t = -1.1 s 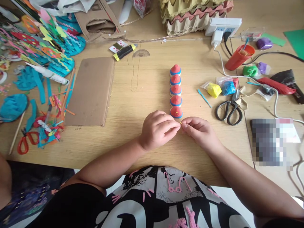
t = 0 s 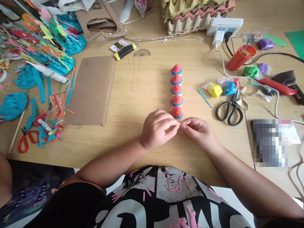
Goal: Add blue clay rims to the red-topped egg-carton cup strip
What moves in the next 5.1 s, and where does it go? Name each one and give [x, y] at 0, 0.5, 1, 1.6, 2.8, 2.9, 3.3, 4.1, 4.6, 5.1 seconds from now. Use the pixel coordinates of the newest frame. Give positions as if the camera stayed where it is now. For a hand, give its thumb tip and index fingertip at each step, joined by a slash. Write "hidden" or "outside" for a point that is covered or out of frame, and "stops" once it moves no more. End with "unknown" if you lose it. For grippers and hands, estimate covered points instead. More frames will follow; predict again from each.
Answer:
small piece of yellow clay: [180, 124] [180, 123] [188, 117] [182, 125] stops
left hand: [177, 124]/[176, 126] [177, 123]/[176, 126] [155, 101]/[152, 101] [179, 124]/[182, 123] stops
right hand: [180, 125]/[179, 128] [181, 125]/[180, 127] [190, 117]/[189, 120] [183, 125]/[182, 128] [187, 121]/[185, 129] [187, 120]/[185, 130] [183, 124]/[180, 125] [180, 126]/[180, 132] [181, 125]/[181, 133] [181, 125]/[180, 128]

